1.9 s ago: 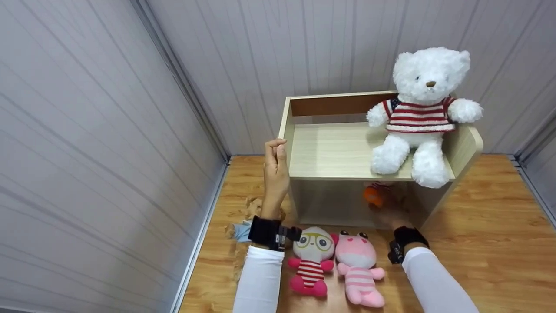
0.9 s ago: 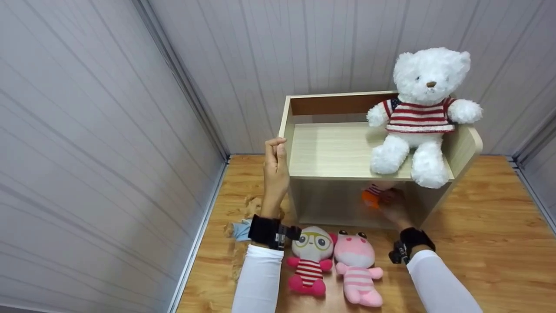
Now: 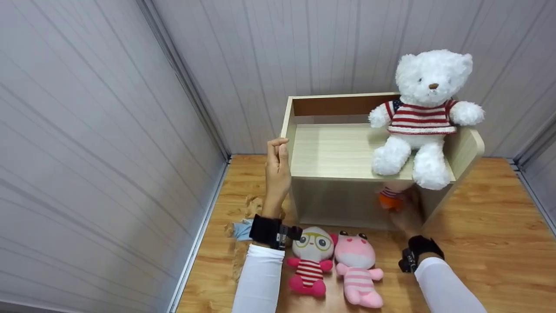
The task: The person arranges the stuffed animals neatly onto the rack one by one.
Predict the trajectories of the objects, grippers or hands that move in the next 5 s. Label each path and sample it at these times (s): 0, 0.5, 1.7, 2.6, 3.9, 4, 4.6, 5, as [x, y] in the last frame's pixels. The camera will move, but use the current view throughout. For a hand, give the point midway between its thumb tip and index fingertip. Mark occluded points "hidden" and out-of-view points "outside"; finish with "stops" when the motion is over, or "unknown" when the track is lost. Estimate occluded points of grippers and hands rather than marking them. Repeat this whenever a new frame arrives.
left hand: [284, 142] [283, 142] [284, 142] [284, 142] [274, 198] [268, 206] [268, 230] [302, 247]
right hand: [389, 197] [398, 195] [478, 135] [472, 136] stops

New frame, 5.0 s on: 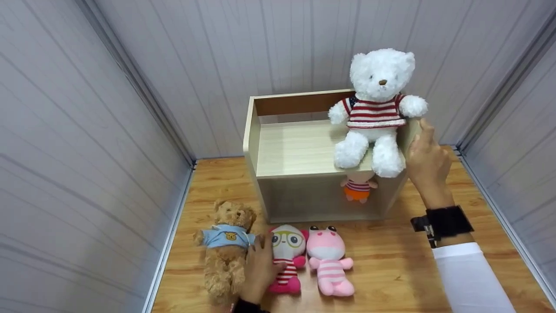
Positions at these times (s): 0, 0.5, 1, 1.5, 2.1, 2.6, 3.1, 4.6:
pink and white panda plush with yellow glasses: [287, 258] [289, 259] [289, 259] [291, 239] [295, 201] [288, 169] [290, 145] [318, 121]
left hand: [275, 246] [276, 248] [276, 247] [279, 229] [280, 195] [273, 165] [275, 143] [305, 122]

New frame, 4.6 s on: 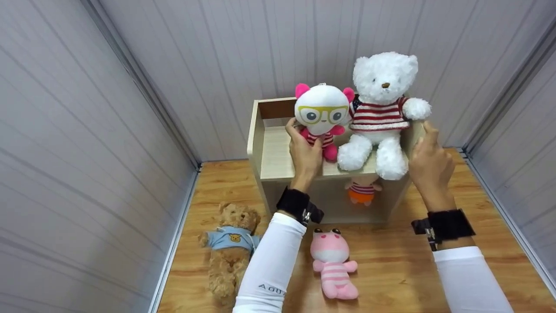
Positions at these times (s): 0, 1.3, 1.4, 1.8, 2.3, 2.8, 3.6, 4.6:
left hand: [308, 125] [309, 133] [309, 135] [307, 142] [301, 154] [292, 176] [224, 210] [219, 237]

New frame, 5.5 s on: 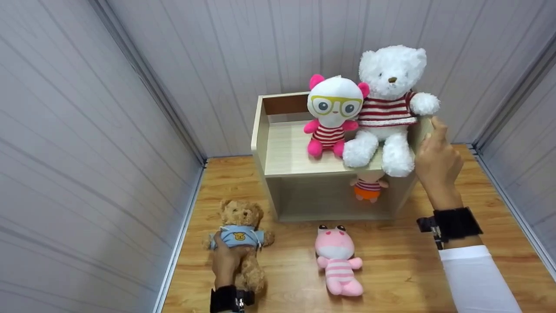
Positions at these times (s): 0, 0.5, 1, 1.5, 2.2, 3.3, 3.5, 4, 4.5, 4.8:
brown teddy bear in blue shirt: [239, 245] [240, 246] [249, 251] [250, 253] [251, 256] [265, 259] [270, 258] [289, 255] [296, 251] [299, 248]
left hand: [229, 238] [230, 241] [239, 245] [239, 247] [241, 249] [251, 248] [257, 245] [275, 239] [283, 234] [287, 230]

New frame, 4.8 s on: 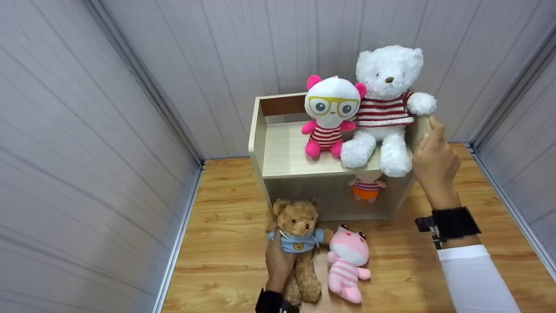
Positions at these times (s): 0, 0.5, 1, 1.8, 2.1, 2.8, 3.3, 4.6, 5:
brown teddy bear in blue shirt: [298, 250] [301, 244] [302, 240] [308, 222] [307, 214] [307, 208] [308, 203] [307, 200] [306, 199]
left hand: [286, 231] [290, 225] [290, 223] [290, 208] [289, 201] [288, 196] [287, 191] [285, 190] [290, 186]

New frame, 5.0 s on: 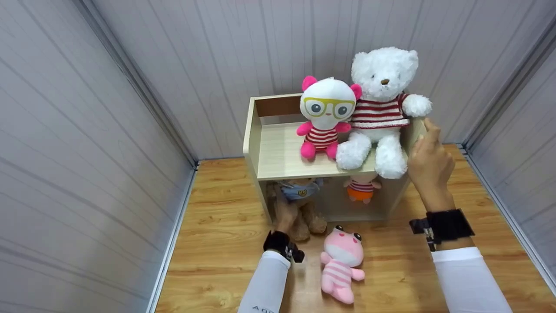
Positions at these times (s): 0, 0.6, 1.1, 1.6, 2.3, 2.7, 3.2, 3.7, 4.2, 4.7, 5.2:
left hand: [285, 187] [284, 190] [283, 190] [285, 192] [284, 220] [301, 234] [334, 254] [335, 256] [332, 258] [333, 262] [334, 267]

